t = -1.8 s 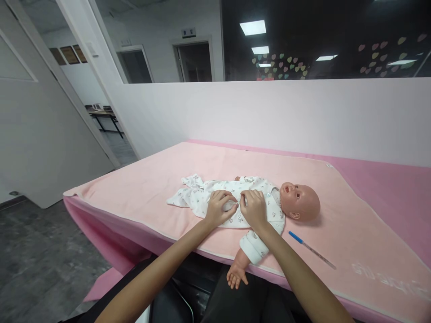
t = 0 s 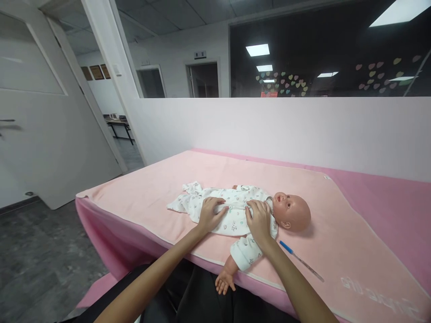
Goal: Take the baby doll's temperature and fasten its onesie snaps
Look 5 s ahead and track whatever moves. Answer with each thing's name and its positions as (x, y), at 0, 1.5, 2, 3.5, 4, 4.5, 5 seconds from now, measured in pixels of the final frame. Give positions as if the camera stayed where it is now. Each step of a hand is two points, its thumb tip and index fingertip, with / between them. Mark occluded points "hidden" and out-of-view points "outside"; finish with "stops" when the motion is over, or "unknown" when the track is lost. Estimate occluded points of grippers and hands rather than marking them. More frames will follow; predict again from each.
thermometer with blue tip: (301, 260) (302, 244) (303, 248) (297, 257) (294, 253) (291, 249) (291, 249)
left hand: (226, 207)/(224, 204) (218, 200)/(221, 200) (218, 200)/(220, 200) (226, 190)/(230, 191) (264, 203)/(263, 204) (259, 207)/(263, 206) (259, 204)/(262, 204)
right hand: (249, 207)/(246, 205) (300, 237)/(302, 244) (297, 243)/(293, 253) (295, 253)/(284, 245) (273, 217)/(266, 202) (261, 208)/(255, 196) (254, 201)/(255, 195)

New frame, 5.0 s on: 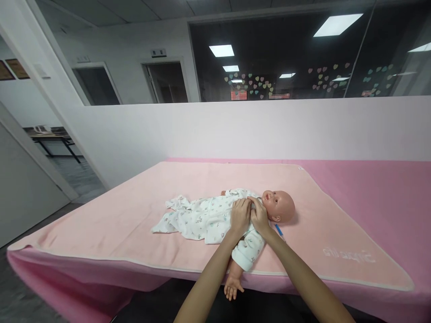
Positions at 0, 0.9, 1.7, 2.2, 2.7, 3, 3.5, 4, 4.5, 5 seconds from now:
left hand: (250, 205)/(253, 205) (250, 205)/(253, 204) (233, 211)/(238, 207) (237, 212)/(238, 212) (240, 211)/(241, 208) (238, 210)/(238, 209) (221, 216)/(224, 215) (225, 214)/(225, 212) (224, 214)/(226, 213) (212, 212)/(215, 207)
right hand: (246, 204)/(245, 197) (254, 206)/(249, 196) (252, 209)/(244, 201) (243, 212)/(240, 211) (243, 209)/(240, 211) (243, 210)/(240, 212) (245, 210)/(242, 213) (245, 209)/(242, 212) (245, 209)/(242, 211) (246, 211)/(241, 207)

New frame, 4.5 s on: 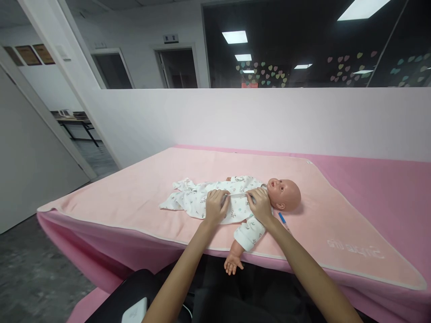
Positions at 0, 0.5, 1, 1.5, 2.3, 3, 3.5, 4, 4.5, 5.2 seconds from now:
thermometer with blue tip: (288, 227) (288, 227) (288, 227) (285, 224) (272, 177) hidden hidden hidden hidden hidden
left hand: (228, 197)/(229, 197) (216, 194)/(219, 190) (253, 185)/(253, 189) (254, 194)/(250, 194) (245, 167)/(243, 170) (253, 168)/(252, 169) (221, 191)/(228, 193) (249, 174)/(246, 175) (247, 176)/(239, 183) (247, 177)/(238, 182)
right hand: (249, 195)/(246, 196) (250, 196)/(244, 191) (296, 241)/(297, 239) (296, 242)/(296, 243) (293, 198)/(290, 200) (253, 172)/(253, 174) (265, 185)/(264, 190) (279, 177)/(277, 182) (290, 180)/(278, 184) (289, 178)/(283, 182)

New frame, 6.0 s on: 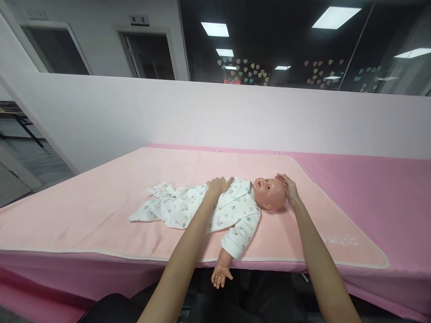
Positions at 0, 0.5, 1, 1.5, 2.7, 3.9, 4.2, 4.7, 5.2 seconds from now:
white patterned baby onesie: (205, 206) (205, 206) (205, 206) (205, 206) (205, 206) (205, 206) (205, 206) (204, 206) (214, 208)
left hand: (233, 178)/(225, 184) (233, 178)/(224, 184) (233, 178)/(224, 183) (233, 177)/(224, 184) (233, 178)/(224, 184) (232, 177)/(226, 183) (231, 174)/(232, 176) (238, 180)/(237, 189) (233, 174)/(233, 183)
right hand: (282, 174)/(277, 175) (284, 173)/(275, 177) (275, 177)/(270, 183) (276, 177)/(272, 184) (276, 177)/(274, 184) (276, 177)/(271, 180) (276, 177)/(269, 182) (278, 174)/(274, 177) (241, 180)/(240, 184)

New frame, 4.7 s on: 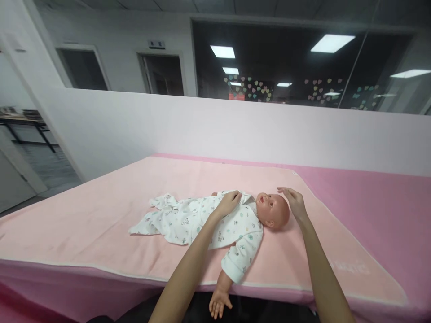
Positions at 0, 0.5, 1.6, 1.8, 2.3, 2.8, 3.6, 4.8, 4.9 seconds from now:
thermometer with blue tip: hidden hidden (267, 176) (271, 186) (287, 247) (279, 240) (286, 241) stops
white patterned baby onesie: (207, 221) (217, 224) (210, 220) stops
left hand: (242, 194)/(241, 203) (238, 188)/(237, 197) (249, 203)/(245, 211) (248, 203)/(247, 209) (226, 224)/(228, 217) (203, 214)/(208, 213) (245, 199)/(247, 200) (249, 209)/(251, 207) (249, 211)/(250, 207)
right hand: (283, 190)/(279, 193) (246, 194)/(244, 198) (286, 180)/(284, 176) (291, 186)/(289, 180) (304, 250)/(301, 246) (277, 233)/(270, 228) (251, 214)/(245, 210) (250, 210)/(248, 209) (250, 210)/(248, 209)

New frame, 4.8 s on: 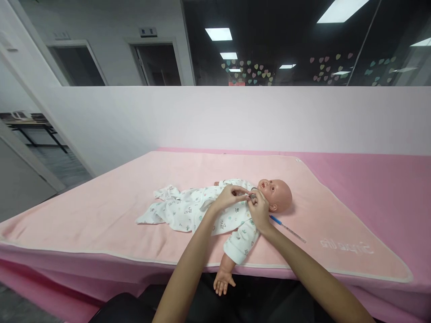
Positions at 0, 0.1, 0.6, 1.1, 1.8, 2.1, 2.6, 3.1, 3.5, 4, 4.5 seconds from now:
left hand: (248, 196)/(250, 194) (248, 198)/(250, 195) (247, 194)/(249, 194) (241, 200)/(243, 198) (244, 198)/(247, 195) (244, 197)/(246, 195) (243, 196)/(246, 196) (243, 194)/(246, 196) (243, 194)/(247, 195) (242, 193)/(246, 194) (227, 202)/(230, 199)
right hand: (249, 197)/(248, 196) (250, 197)/(247, 196) (250, 196)/(248, 192) (248, 201)/(241, 198) (249, 199)/(245, 195) (249, 199)/(245, 194) (250, 198)/(246, 196) (250, 196)/(245, 196) (251, 195)/(246, 195) (248, 197)/(242, 191) (231, 200)/(230, 200)

